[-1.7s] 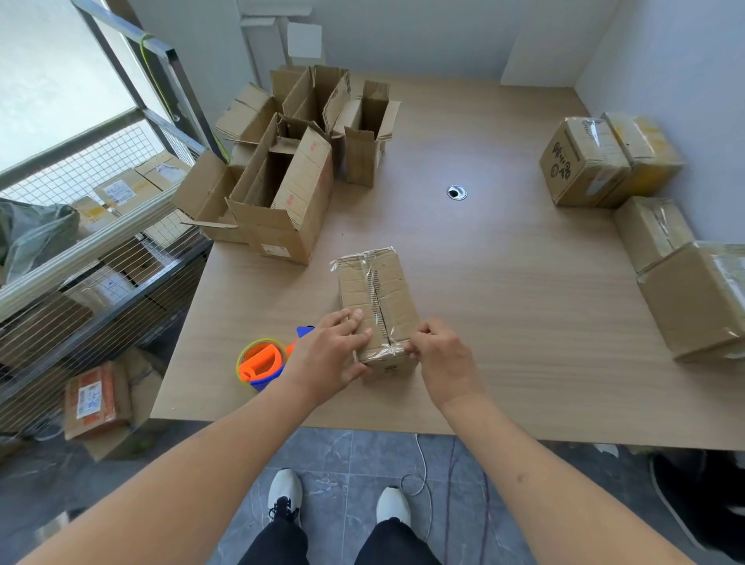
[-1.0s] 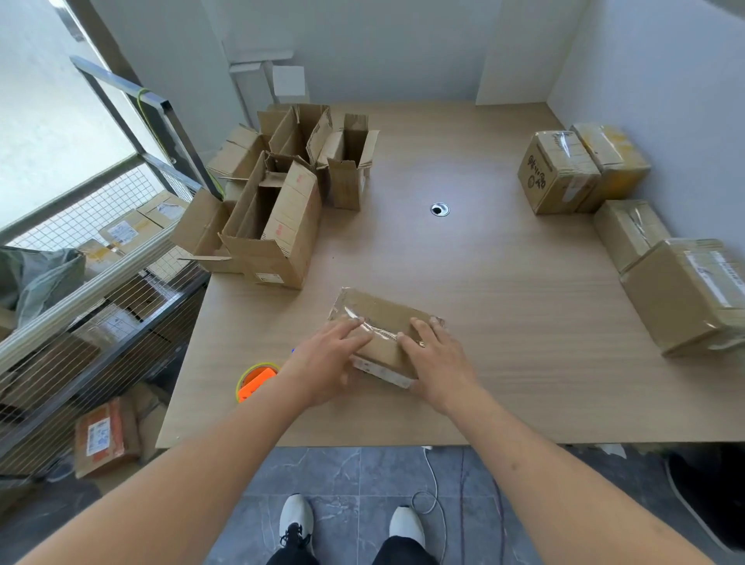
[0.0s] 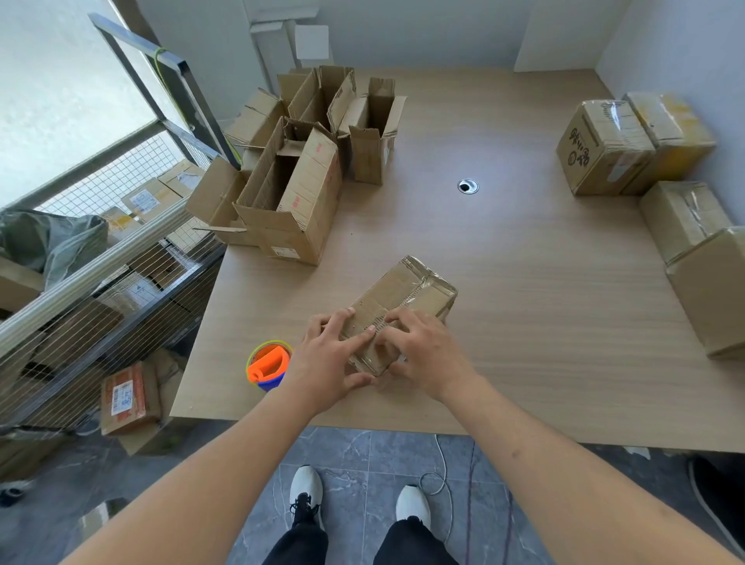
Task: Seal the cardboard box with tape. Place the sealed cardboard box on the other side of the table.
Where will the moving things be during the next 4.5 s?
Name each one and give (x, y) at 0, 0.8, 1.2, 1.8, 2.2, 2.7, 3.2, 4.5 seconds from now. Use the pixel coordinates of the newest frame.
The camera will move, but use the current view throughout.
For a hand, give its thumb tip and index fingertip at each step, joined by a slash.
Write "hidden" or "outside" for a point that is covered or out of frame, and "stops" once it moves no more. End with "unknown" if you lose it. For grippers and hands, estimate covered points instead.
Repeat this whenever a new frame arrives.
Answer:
taped cardboard box with red round logo: (398, 312) (398, 313) (403, 309) (399, 310) (399, 308) (398, 301) (396, 300) (443, 205)
left hand: (372, 378)/(372, 328) (372, 378)/(373, 333) (381, 375)/(381, 335) (359, 362)/(378, 344) (357, 365)/(375, 342) (339, 364)/(354, 315) (326, 327)/(335, 292) (387, 149)/(405, 102)
right hand: (391, 376)/(385, 343) (388, 379)/(391, 350) (400, 385)/(396, 347) (410, 370)/(413, 350) (394, 366)/(406, 341) (355, 358)/(398, 311) (362, 341)/(391, 306) (407, 193)/(475, 151)

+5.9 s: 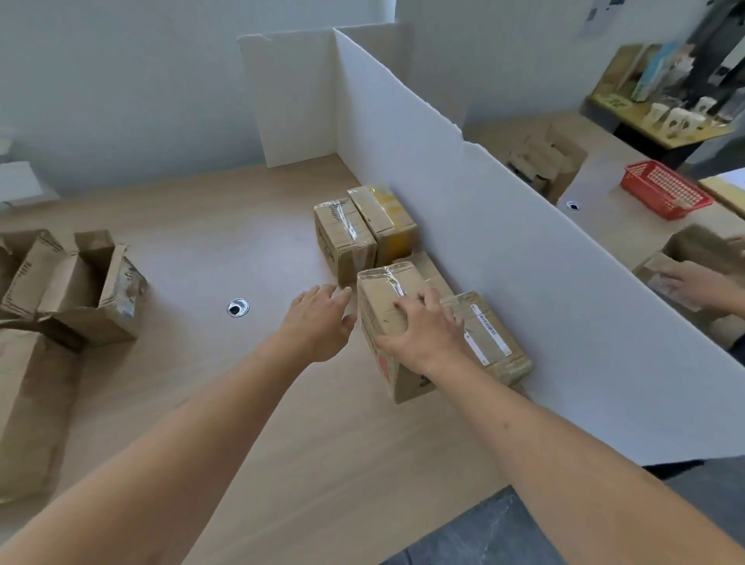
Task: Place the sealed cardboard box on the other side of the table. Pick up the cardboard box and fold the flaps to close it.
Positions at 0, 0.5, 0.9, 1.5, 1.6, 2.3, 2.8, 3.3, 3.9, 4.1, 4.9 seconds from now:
taped cardboard box with red round logo: (399, 330) (375, 310) (374, 303) (378, 299) (379, 299) (380, 291) stops
long cardboard box with small red stamps: (33, 408) (33, 408) (33, 408) (33, 408) (33, 408) (33, 408) (33, 408) (33, 408) (26, 405) (38, 409) (134, 443)
left hand: (352, 311)/(346, 287) (352, 297)/(342, 280) (357, 296)/(347, 282) (347, 284)/(333, 267) (338, 282)/(323, 265) (142, 383)/(108, 345) outside outside outside outside (15, 537)/outside
right hand: (374, 336)/(395, 304) (366, 307)/(378, 281) (365, 300)/(379, 277) (368, 273)/(374, 259) (366, 268)/(369, 251) (178, 353)/(193, 313) outside outside outside outside (109, 500)/(94, 469)

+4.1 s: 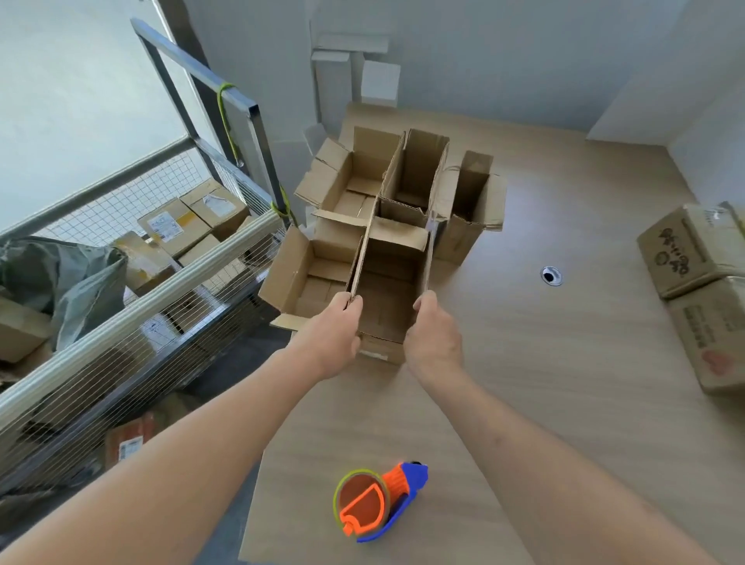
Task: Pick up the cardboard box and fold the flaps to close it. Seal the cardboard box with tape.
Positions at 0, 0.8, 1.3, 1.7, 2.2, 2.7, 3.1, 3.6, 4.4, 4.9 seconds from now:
long cardboard box with small red stamps: (391, 291) (459, 361) (489, 388) (482, 391) (447, 382) (452, 384) (451, 383) (446, 398) (429, 412) (428, 415)
blue and orange tape dispenser: (378, 500) (378, 500) (378, 500) (378, 500) (378, 500) (378, 500) (389, 488) (359, 493) (435, 436) (435, 434)
left hand: (356, 336)/(357, 298) (462, 410)/(436, 392) (503, 400)/(482, 401) (537, 469)/(470, 414) (457, 419)/(410, 361) (440, 413)/(434, 368) (410, 484)/(370, 441) (361, 548)/(369, 476) (420, 474)/(481, 419) (427, 474)/(478, 414)
right hand: (427, 329)/(419, 312) (562, 429)/(545, 392) (594, 425)/(594, 402) (577, 419)/(585, 365) (501, 399)/(510, 369) (487, 413)/(502, 378) (489, 415)/(502, 380) (494, 433)/(495, 396) (511, 455)/(507, 423) (494, 444)/(486, 438)

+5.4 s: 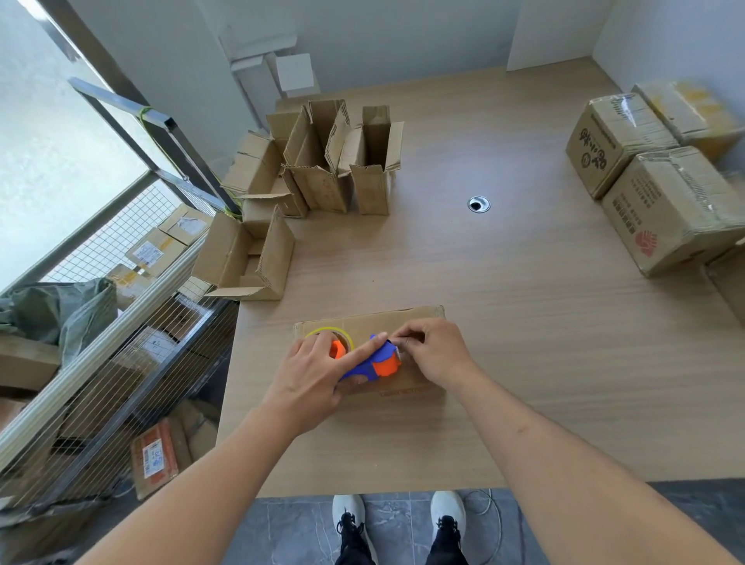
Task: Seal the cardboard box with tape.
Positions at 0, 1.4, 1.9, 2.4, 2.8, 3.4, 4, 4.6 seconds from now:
long cardboard box with small red stamps: (372, 352) (377, 353) (369, 355) (368, 356) (368, 356) (391, 353) (391, 350) (391, 347)
blue and orange tape dispenser: (356, 358) (373, 353) (370, 357) (316, 351) (226, 361) (264, 375) (267, 388) (280, 389)
left hand: (362, 368)/(377, 328) (380, 348)/(401, 314) (382, 347)/(404, 319) (338, 337)/(365, 324) (243, 346)/(268, 328) (275, 361)/(297, 340) (266, 376)/(286, 351) (290, 363)/(310, 346)
right hand: (397, 342)/(394, 344) (449, 338)/(465, 317) (434, 324)/(444, 297) (434, 325)/(443, 296) (429, 324)/(440, 295) (384, 328)/(391, 299) (317, 355)/(355, 311) (317, 357)/(350, 310)

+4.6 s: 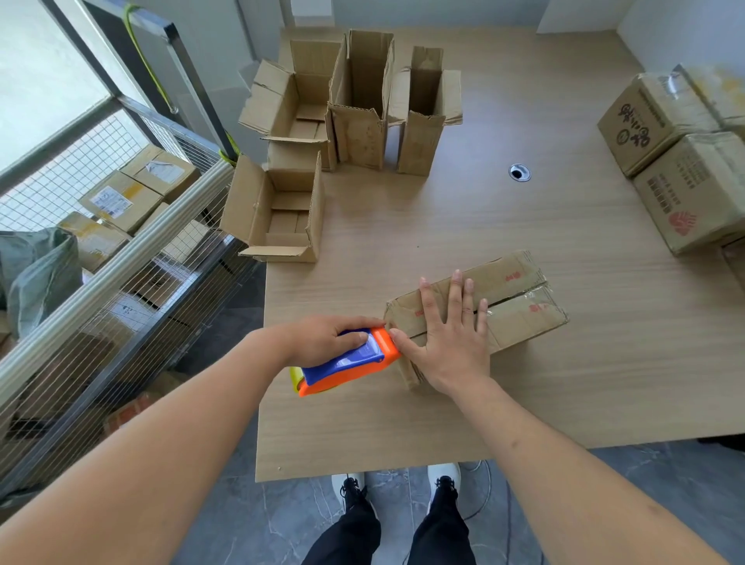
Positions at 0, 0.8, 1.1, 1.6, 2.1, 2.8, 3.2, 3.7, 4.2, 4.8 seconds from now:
long cardboard box with small red stamps: (474, 317) (469, 313) (469, 314) (469, 312) (458, 306) (444, 309) stops
blue and orange tape dispenser: (343, 361) (338, 371) (344, 374) (331, 363) (352, 338) (426, 350) (450, 368) (433, 399) (358, 404) (360, 383)
left hand: (368, 333)/(383, 315) (357, 352)/(378, 328) (367, 350)/(381, 326) (346, 344)/(366, 317) (351, 344)/(374, 276) (414, 375)/(435, 278) (437, 388)/(465, 287) (424, 393)/(467, 347) (364, 388)/(402, 364) (366, 369)/(404, 355)
right hand: (395, 327)/(429, 276) (393, 329)/(420, 277) (393, 328)/(420, 278) (389, 343)/(420, 279) (442, 381)/(412, 319) (464, 321)/(446, 317) (479, 336)/(470, 336) (470, 350)/(465, 358) (509, 384)/(508, 394) (493, 381)/(493, 384)

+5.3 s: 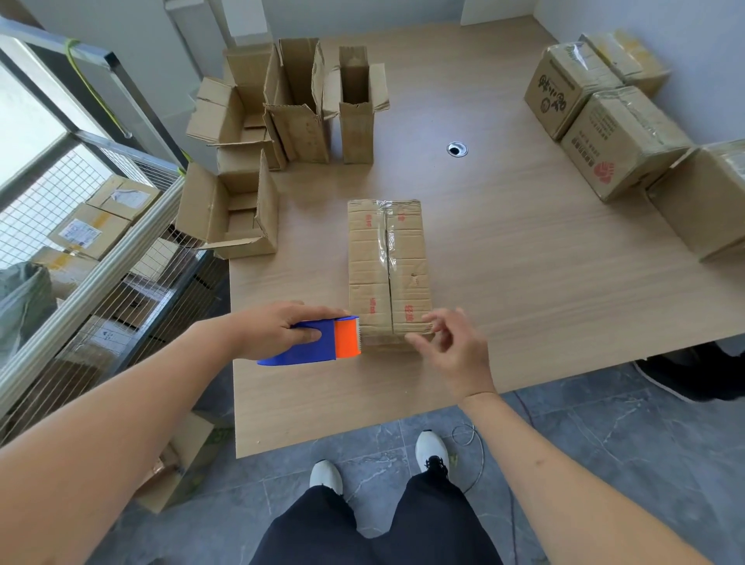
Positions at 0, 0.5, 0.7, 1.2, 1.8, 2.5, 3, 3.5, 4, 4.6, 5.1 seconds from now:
long cardboard box with small red stamps: (389, 274) (382, 261) (379, 256) (381, 262) (380, 262) (382, 262) (382, 296) (387, 278) (363, 274) (376, 288) (376, 288)
blue and orange tape dispenser: (312, 341) (342, 343) (343, 344) (319, 355) (329, 352) (313, 344) (281, 317) (270, 304) (267, 310) (286, 310) (323, 336)
left hand: (317, 330)/(348, 310) (345, 330)/(373, 309) (343, 333)/(371, 308) (318, 343)/(344, 317) (329, 337)/(347, 317) (312, 331)/(330, 304) (286, 303)/(298, 268) (273, 297)/(283, 257) (266, 310)/(281, 265) (281, 319)/(305, 260) (318, 341)/(342, 284)
right hand: (414, 335)/(423, 325) (433, 312)/(417, 293) (403, 306)/(409, 272) (404, 307)/(409, 274) (378, 323)/(405, 273) (372, 332)/(409, 279) (452, 321)/(422, 276) (339, 304)/(361, 257) (364, 339)/(343, 275) (333, 270)/(328, 272) (367, 295)/(363, 282)

